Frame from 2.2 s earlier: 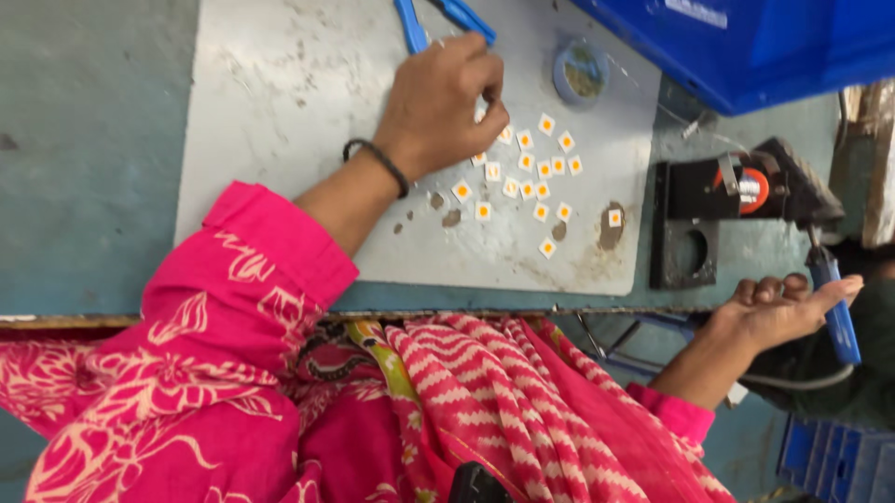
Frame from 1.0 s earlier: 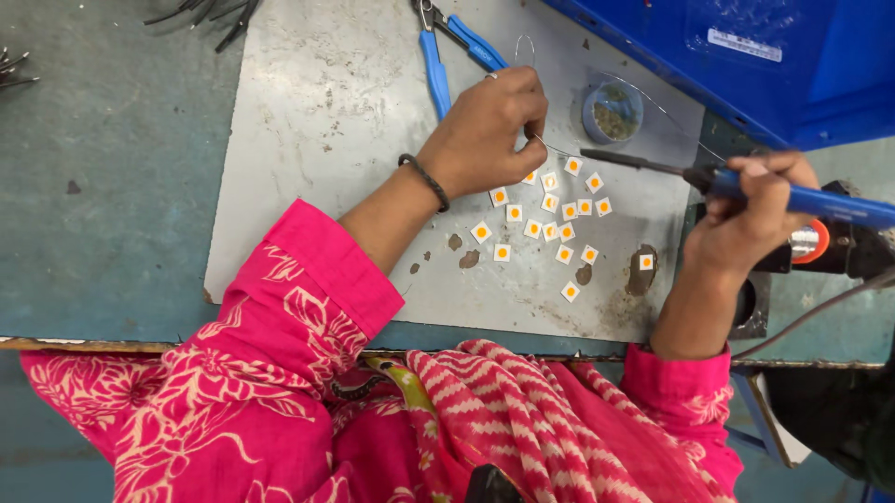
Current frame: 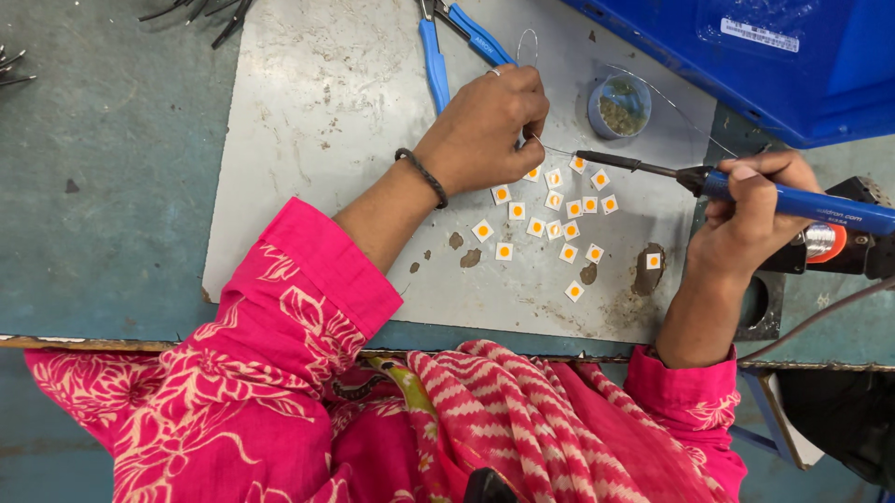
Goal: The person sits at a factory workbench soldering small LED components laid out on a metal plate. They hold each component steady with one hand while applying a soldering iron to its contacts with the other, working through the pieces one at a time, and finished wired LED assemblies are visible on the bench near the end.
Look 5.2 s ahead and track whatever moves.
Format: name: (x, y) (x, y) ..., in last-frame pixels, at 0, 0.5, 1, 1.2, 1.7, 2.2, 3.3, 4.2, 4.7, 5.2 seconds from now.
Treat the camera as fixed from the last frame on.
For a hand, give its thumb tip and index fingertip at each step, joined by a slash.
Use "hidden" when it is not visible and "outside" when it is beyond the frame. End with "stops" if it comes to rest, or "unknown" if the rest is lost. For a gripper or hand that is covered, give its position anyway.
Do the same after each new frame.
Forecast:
blue soldering iron: (719, 184) (746, 195) (733, 197) (730, 197) (758, 201) (737, 201) (760, 207) (785, 210) (765, 210) (788, 218)
thin solder wire: (537, 140) (542, 136) (552, 150) (551, 151) (563, 152) (557, 135) (574, 173) (586, 129) (589, 126) (589, 134)
left hand: (530, 145)/(521, 142) (541, 144)/(528, 138) (543, 151)/(535, 150) (543, 152)/(535, 153) (552, 151)/(543, 155) (554, 142)/(543, 137) (562, 176)/(555, 177) (575, 193)/(572, 182) (572, 185)/(572, 181) (578, 191)/(575, 189)
right hand: (753, 171)/(751, 175) (785, 185)/(771, 188) (766, 189)/(756, 193) (766, 184)/(754, 191) (795, 195)/(781, 202) (774, 195)/(761, 199) (801, 199)/(787, 209) (823, 208)/(811, 222) (802, 206)/(789, 219) (827, 215)/(814, 219)

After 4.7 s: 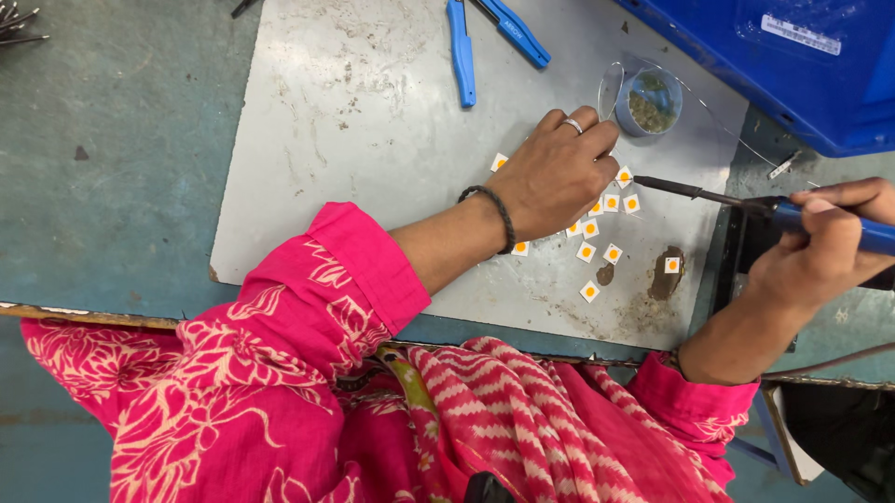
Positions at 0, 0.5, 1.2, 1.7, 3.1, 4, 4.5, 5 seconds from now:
blue soldering iron: (786, 215) (808, 224) (787, 224) (803, 245) (786, 242) (789, 248) (779, 245) (790, 233)
thin solder wire: (610, 120) (610, 128) (619, 139) (631, 150) (612, 131) stops
left hand: (589, 181)/(589, 177) (595, 187)/(592, 185) (598, 194)/(596, 198) (608, 212)/(600, 213) (589, 200)/(589, 190) (590, 200)/(592, 191) (591, 201)/(593, 192) (591, 198)/(593, 185)
right hand: (826, 212)/(811, 225) (850, 223)/(836, 227) (829, 222)/(825, 227) (841, 242)/(829, 257) (828, 240)/(814, 252) (829, 253)/(825, 254) (823, 247)/(812, 252) (832, 240)/(828, 244)

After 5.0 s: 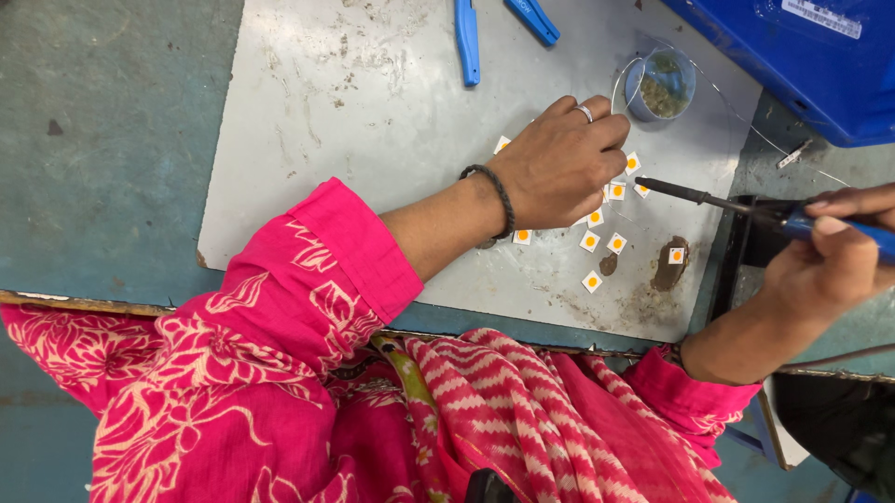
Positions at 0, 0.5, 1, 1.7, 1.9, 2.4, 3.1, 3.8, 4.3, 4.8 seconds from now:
blue soldering iron: (794, 224) (778, 221) (783, 222) (781, 216) (786, 212) (793, 223) (778, 223) (768, 245) (779, 231) (812, 230)
left hand: (593, 185)/(595, 173) (595, 188)/(592, 174) (595, 190)/(594, 176) (595, 187)/(591, 175) (591, 184)/(590, 175) (588, 197)/(593, 185) stops
right hand: (837, 230)/(833, 234) (819, 227)/(814, 229) (827, 228)/(813, 236) (820, 221)/(813, 230) (831, 210)/(825, 220) (845, 214)/(828, 224) (820, 217)/(815, 228) (804, 246)/(805, 236) (824, 229)/(819, 227) (866, 228)/(841, 237)

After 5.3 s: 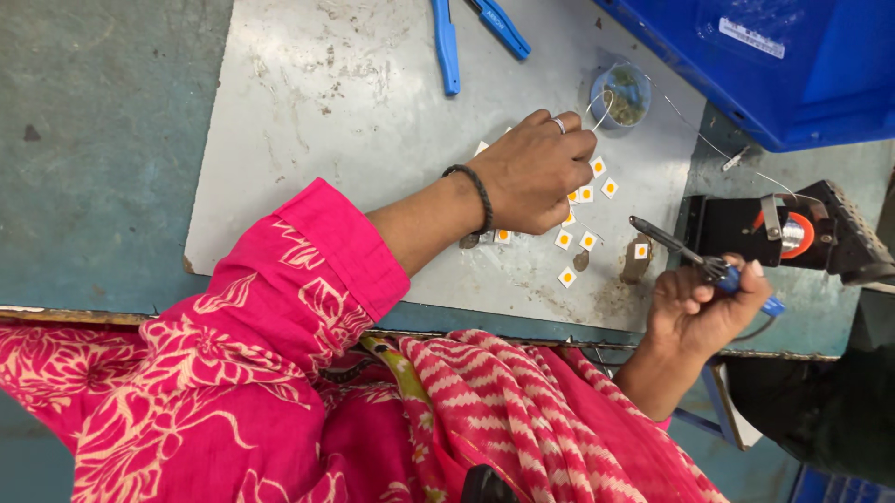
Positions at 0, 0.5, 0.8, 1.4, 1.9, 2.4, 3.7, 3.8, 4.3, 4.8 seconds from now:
blue soldering iron: (719, 274) (712, 270) (707, 275) (694, 271) (698, 277) (692, 271) (706, 258) (708, 257) (689, 250) (736, 228)
thin solder wire: (592, 130) (596, 131) (596, 135) (594, 136) (595, 135) (593, 134) (589, 110) (586, 105) (588, 112) (580, 94)
left hand: (557, 201)/(561, 189) (562, 199)/(565, 189) (561, 200)/(561, 191) (562, 199)/(561, 192) (562, 203)/(561, 192) (560, 199)/(561, 190) (552, 176)/(555, 170) (548, 173)/(550, 167) (549, 181)/(551, 171) (548, 165)/(555, 156)
right hand: (759, 268)/(727, 274) (756, 272)/(739, 275) (742, 276)/(734, 277) (725, 272)/(722, 272) (731, 276)/(728, 278) (722, 272)/(718, 272) (743, 255)/(737, 254) (744, 253)/(739, 253) (720, 244)/(716, 246) (780, 222)/(768, 228)

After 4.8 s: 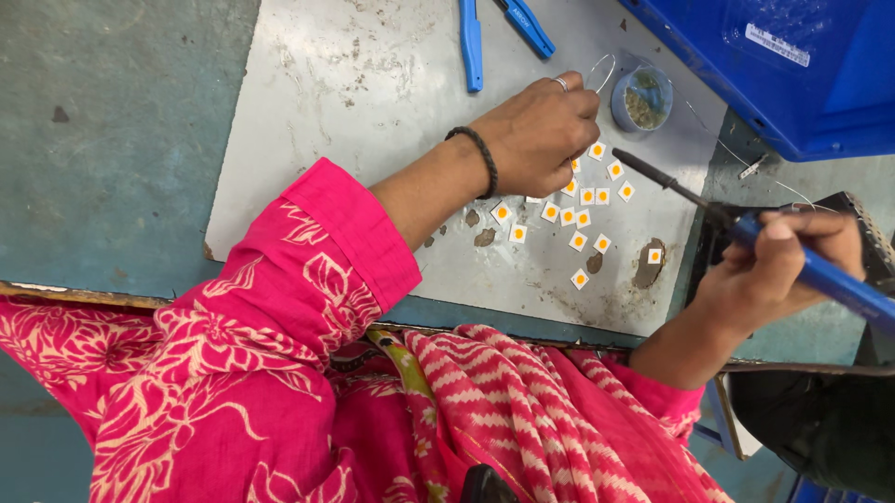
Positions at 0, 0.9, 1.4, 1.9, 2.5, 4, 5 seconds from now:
blue soldering iron: (747, 232) (713, 216) (744, 196) (708, 197) (702, 202) (733, 187) (715, 183)
thin solder wire: (596, 92) (598, 103) (589, 83) (586, 85) (589, 84) (561, 100) (555, 127)
left hand: (560, 162)/(567, 153) (561, 163)/(573, 154) (555, 153)/(553, 154) (550, 154)/(548, 152) (551, 155)/(552, 151) (546, 96)/(551, 94) (547, 130)/(547, 132)
right hand: (792, 228)/(779, 234) (747, 212)/(734, 218) (785, 193)/(781, 198) (748, 190)/(737, 191) (744, 197)/(737, 195) (774, 182)/(771, 181) (754, 171)/(740, 176)

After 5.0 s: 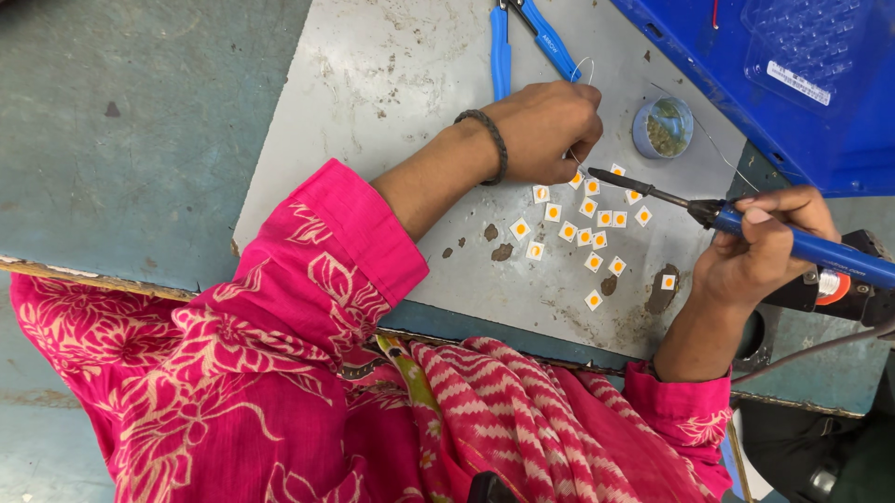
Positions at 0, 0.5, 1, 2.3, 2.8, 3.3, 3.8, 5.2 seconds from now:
blue soldering iron: (729, 219) (723, 221) (742, 223) (720, 220) (749, 224) (720, 225) (716, 227) (710, 212)
thin solder wire: (572, 155) (567, 161) (565, 152) (567, 163) (562, 154) (566, 162) (565, 177) (562, 156)
left hand: (564, 157)/(564, 159) (555, 163)/(556, 164) (558, 158)/(559, 157) (557, 166)/(555, 166) (554, 160)/(554, 158) (556, 168)/(557, 164) (552, 170)/(553, 171) (543, 148)/(546, 146)
right hand: (769, 211)/(754, 215) (761, 211)/(746, 215) (780, 212)/(765, 216) (755, 212)/(741, 216) (787, 215)/(771, 219) (757, 217)/(742, 219) (752, 218)/(738, 218) (743, 206)/(733, 208)

